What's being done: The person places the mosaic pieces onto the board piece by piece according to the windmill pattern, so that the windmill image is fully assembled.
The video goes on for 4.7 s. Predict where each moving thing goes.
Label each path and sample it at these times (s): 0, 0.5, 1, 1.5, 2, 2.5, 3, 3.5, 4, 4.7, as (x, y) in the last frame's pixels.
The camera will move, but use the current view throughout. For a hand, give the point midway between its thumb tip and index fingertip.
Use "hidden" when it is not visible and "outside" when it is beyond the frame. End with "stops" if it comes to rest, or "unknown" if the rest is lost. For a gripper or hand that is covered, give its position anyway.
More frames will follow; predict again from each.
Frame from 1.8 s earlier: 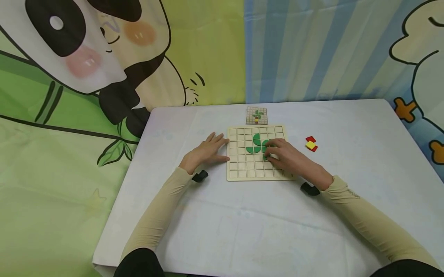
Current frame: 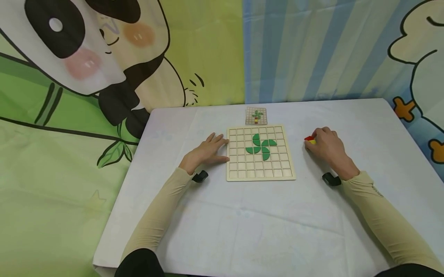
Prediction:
red square tile: (309, 138) (311, 135) (291, 137) (260, 156) stops
right hand: (311, 140) (312, 137) (291, 140) (259, 158) (257, 160) (258, 159) (278, 153) (313, 146) (321, 145) (318, 143)

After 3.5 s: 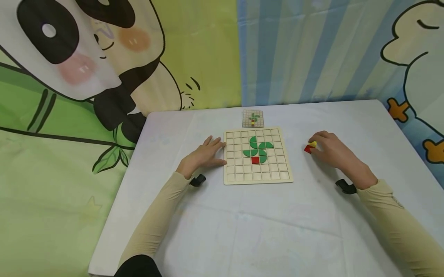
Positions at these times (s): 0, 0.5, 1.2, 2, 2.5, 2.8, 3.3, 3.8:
yellow square tile: (313, 144) (313, 144) (312, 143) (274, 149) (258, 165) stops
right hand: (309, 148) (318, 147) (314, 144) (274, 152) (258, 166) (256, 169) (257, 170) (282, 154)

